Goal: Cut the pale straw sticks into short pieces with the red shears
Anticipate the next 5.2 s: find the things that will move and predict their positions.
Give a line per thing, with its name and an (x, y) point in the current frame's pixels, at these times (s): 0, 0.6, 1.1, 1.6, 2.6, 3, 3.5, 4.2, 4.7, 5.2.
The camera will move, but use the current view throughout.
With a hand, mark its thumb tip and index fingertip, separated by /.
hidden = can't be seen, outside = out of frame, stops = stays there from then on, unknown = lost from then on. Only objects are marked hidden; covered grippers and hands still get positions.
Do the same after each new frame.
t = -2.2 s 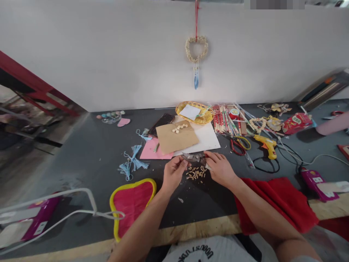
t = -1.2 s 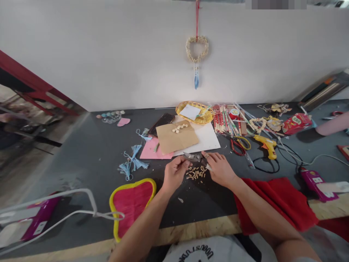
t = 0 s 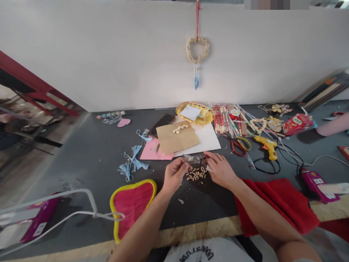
red-handled shears: (203, 159) (203, 161) (207, 154) (215, 150) (218, 151) (216, 150) (222, 147) (216, 150) (206, 156) (205, 157)
pale straw stick: (185, 162) (185, 162) (182, 157) (195, 164) (194, 165) (192, 160) (187, 156) (184, 155) (182, 155) (185, 157)
left hand: (189, 162)/(190, 167) (190, 162)/(189, 168) (184, 158)/(185, 163) (196, 167)/(195, 169) (196, 164)/(196, 165) (194, 162)/(193, 161) (190, 158)/(190, 161) (186, 156)/(188, 161) (184, 155)/(186, 159) (188, 158)/(190, 160)
right hand: (210, 167)/(205, 162) (211, 168)/(202, 155) (216, 161)/(207, 148) (214, 156)/(211, 152) (208, 163)/(206, 164) (217, 159)/(220, 156) (217, 154)/(220, 150) (217, 167)/(212, 155) (218, 169)/(208, 160) (218, 169)/(207, 160)

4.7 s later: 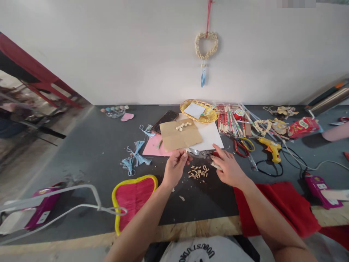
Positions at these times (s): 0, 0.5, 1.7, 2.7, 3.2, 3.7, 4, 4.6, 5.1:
left hand: (188, 153)/(189, 156) (191, 156)/(192, 158) (193, 157)/(193, 162) (191, 159)/(193, 162) (192, 159)/(193, 162) (192, 157)/(192, 160) (191, 158)/(192, 161) (192, 157)/(193, 159) (191, 158)/(190, 164)
right hand: (220, 168)/(210, 159) (220, 168)/(209, 159) (212, 167)/(207, 152) stops

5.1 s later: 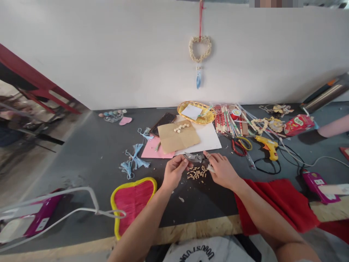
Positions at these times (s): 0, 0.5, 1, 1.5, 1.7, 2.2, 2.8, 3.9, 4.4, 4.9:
red-handled shears: (204, 160) (204, 160) (204, 160) (204, 161) (203, 160) (215, 149) stops
pale straw stick: (185, 158) (185, 157) (185, 158) (184, 158) (184, 157) (185, 155) (201, 169) (201, 167) (201, 167) (191, 159)
left hand: (189, 159)/(189, 165) (189, 158)/(190, 161) (188, 159)/(189, 165) (188, 159)/(188, 165) (189, 158)/(188, 165) (186, 156)/(186, 160) (202, 171)/(201, 173) (202, 168)/(202, 172) (199, 167)/(199, 168) (193, 159)/(191, 160)
right hand: (212, 169)/(204, 153) (213, 168)/(204, 153) (212, 169)/(204, 153) (211, 170)/(203, 155) (212, 169)/(204, 153) (217, 158)/(217, 145) (204, 168)/(205, 171) (203, 165)/(205, 169) (203, 167)/(203, 170) (217, 155)/(216, 156)

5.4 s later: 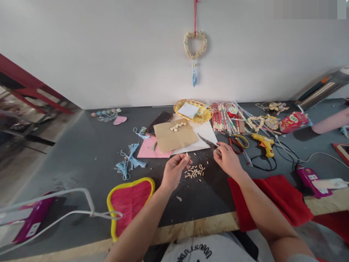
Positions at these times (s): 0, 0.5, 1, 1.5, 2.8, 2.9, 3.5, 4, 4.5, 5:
red-handled shears: (214, 147) (215, 151) (205, 154) (203, 156) (202, 159) stops
right hand: (215, 153)/(216, 153) (222, 165)/(212, 154) (215, 165)/(208, 160) (213, 165)/(206, 160) (207, 167)/(204, 152) (208, 168)/(203, 153) (210, 167)/(203, 151) (210, 167)/(203, 153) (211, 167)/(203, 151) (207, 165)/(204, 162)

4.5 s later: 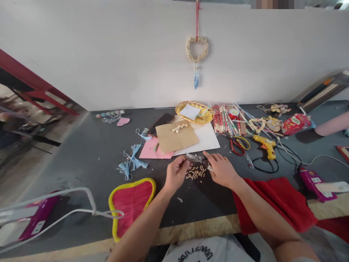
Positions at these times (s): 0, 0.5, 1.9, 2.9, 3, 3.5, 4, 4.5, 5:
red-handled shears: (203, 160) (202, 160) (202, 160) (202, 161) (203, 161) (203, 160) (215, 149) (217, 152) (217, 152)
pale straw stick: (187, 159) (185, 158) (185, 159) (184, 160) (184, 160) (185, 160) (191, 161) (200, 168) (200, 169)
left hand: (189, 160)/(190, 165) (188, 159)/(189, 162) (188, 159)/(189, 166) (188, 160)/(189, 168) (189, 160)/(189, 167) (187, 158)/(187, 166) (193, 162)/(193, 165) (200, 170)/(200, 172) (201, 171)/(201, 177)
right hand: (212, 169)/(204, 153) (208, 166)/(206, 163) (207, 168)/(203, 152) (209, 168)/(202, 154) (209, 169)/(202, 154) (211, 168)/(201, 154) (213, 155)/(214, 150) (202, 167)/(203, 171) (201, 167)/(203, 172)

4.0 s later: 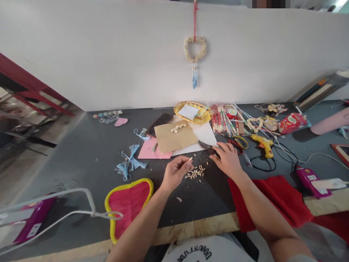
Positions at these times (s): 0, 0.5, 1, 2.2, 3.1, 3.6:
pale straw stick: (190, 160) (199, 167) (199, 169) (198, 166) hidden hidden
left hand: (192, 161)/(192, 165) (199, 170)/(199, 171) (200, 170)/(200, 176) (198, 167)/(198, 168) (165, 154)/(165, 155) (161, 157)/(159, 157)
right hand: (212, 155)/(213, 149) (201, 166)/(202, 170) (200, 167)/(202, 171) (200, 165)/(201, 173) (235, 158)/(232, 160) (241, 165)/(239, 164)

